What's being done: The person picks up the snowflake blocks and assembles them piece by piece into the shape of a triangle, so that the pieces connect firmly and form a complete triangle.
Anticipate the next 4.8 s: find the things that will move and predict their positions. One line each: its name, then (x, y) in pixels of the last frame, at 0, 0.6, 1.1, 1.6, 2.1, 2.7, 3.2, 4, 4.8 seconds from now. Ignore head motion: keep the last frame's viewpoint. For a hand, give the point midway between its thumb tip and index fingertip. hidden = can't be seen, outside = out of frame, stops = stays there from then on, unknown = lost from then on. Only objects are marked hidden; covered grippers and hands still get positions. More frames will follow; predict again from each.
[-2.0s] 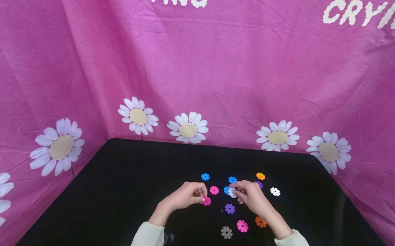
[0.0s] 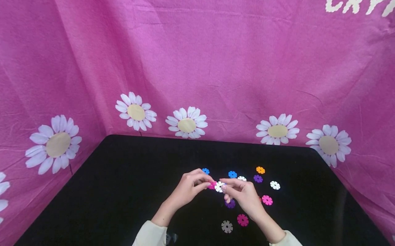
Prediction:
pink snowflake block: (212, 185) (213, 185) (213, 185) (213, 184) (210, 184) (209, 184) (207, 183) stops
purple snowflake block: (230, 204) (230, 204) (230, 204) (230, 204) (230, 204) (230, 204) (230, 204) (227, 189) (223, 184)
right hand: (223, 181) (223, 181) (223, 180) (224, 178) (223, 178) (224, 178) (229, 191) (228, 184) (226, 180)

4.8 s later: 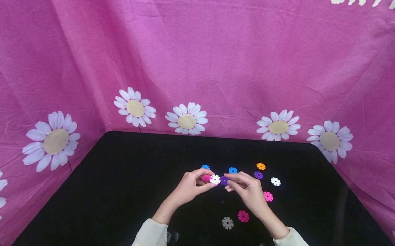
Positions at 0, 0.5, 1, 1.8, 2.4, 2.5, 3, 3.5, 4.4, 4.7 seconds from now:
red snowflake block: hidden hidden hidden hidden hidden hidden hidden (255, 195) (245, 184) (238, 184)
right hand: (227, 177) (226, 177) (228, 177) (228, 177) (227, 177) (228, 177) (243, 180) (255, 192) (247, 178) (241, 179)

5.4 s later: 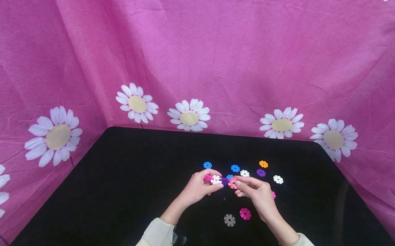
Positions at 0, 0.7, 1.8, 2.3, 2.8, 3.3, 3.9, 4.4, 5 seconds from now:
pink snowflake block: (246, 214) (246, 214) (246, 214) (246, 214) (246, 214) (246, 213) (248, 189) (242, 184) (240, 185)
right hand: (236, 177) (236, 176) (236, 176) (238, 176) (242, 203) (245, 208) (249, 185) (245, 181) (243, 182)

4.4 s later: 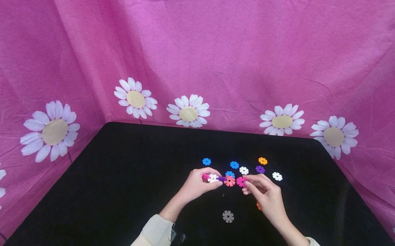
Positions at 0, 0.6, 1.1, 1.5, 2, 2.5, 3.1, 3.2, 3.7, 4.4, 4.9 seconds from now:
pink snowflake block: (206, 176) (205, 177) (206, 177) (205, 176) (205, 176) (204, 176) (205, 170) (207, 167) (204, 163) stops
white snowflake block: (213, 178) (213, 178) (213, 179) (212, 178) (212, 178) (212, 178) (213, 174) (214, 172) (211, 170) (208, 172) (208, 170)
purple snowflake block: (222, 179) (221, 179) (222, 179) (221, 178) (221, 178) (220, 179) (221, 176) (222, 175) (218, 175) (214, 177) (213, 175)
red snowflake block: (230, 181) (229, 181) (230, 182) (229, 183) (229, 182) (228, 182) (228, 181) (229, 180) (224, 182) (221, 183) (220, 183)
pink snowflake block: (241, 182) (239, 182) (239, 183) (237, 183) (236, 182) (236, 182) (236, 184) (236, 184) (230, 188) (227, 189) (226, 188)
left hand: (222, 176) (223, 176) (223, 177) (222, 177) (222, 176) (222, 176) (218, 168) (217, 168) (230, 183) (230, 187) (227, 185)
right hand: (244, 179) (242, 180) (242, 181) (240, 181) (239, 180) (240, 180) (240, 182) (240, 182) (235, 186) (246, 184) (262, 201)

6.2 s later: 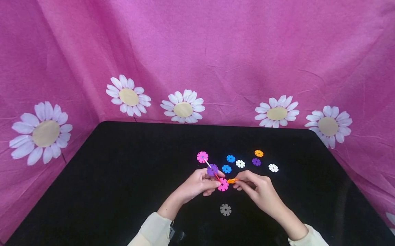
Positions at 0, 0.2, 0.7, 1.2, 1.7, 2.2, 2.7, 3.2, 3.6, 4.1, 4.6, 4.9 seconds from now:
pink snowflake block: (202, 157) (211, 153) (212, 151) (211, 150) (209, 149) (212, 151) (212, 151) (212, 150) (213, 150) (211, 150) (204, 148) (202, 149)
white snowflake block: (208, 164) (214, 160) (214, 159) (214, 158) (212, 157) (215, 159) (215, 159) (216, 159) (216, 158) (213, 159) (207, 156) (205, 157)
orange snowflake block: (232, 181) (231, 182) (232, 182) (232, 181) (234, 179) (232, 182) (232, 184) (232, 183) (232, 182) (231, 181) (226, 176) (225, 177)
gray-brown snowflake block: (225, 210) (225, 210) (225, 210) (225, 210) (225, 210) (225, 210) (225, 210) (225, 210) (225, 210) (225, 210) (225, 209) (229, 193)
right hand: (235, 181) (234, 182) (234, 181) (236, 181) (239, 178) (236, 181) (235, 184) (235, 183) (235, 182) (233, 178) (225, 207) (229, 190)

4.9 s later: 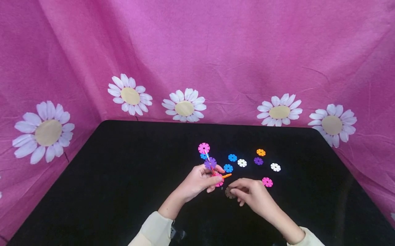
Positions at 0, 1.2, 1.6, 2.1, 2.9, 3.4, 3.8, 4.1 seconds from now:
gray-brown snowflake block: (231, 193) (235, 180) (236, 180) (233, 181) (232, 179) (232, 179) (230, 179) (229, 177)
pink snowflake block: (267, 182) (267, 182) (267, 182) (267, 182) (267, 182) (266, 182) (255, 173) (247, 169)
right hand: (230, 189) (237, 174) (237, 175) (237, 175) (259, 169) (266, 180) (255, 171) (250, 169)

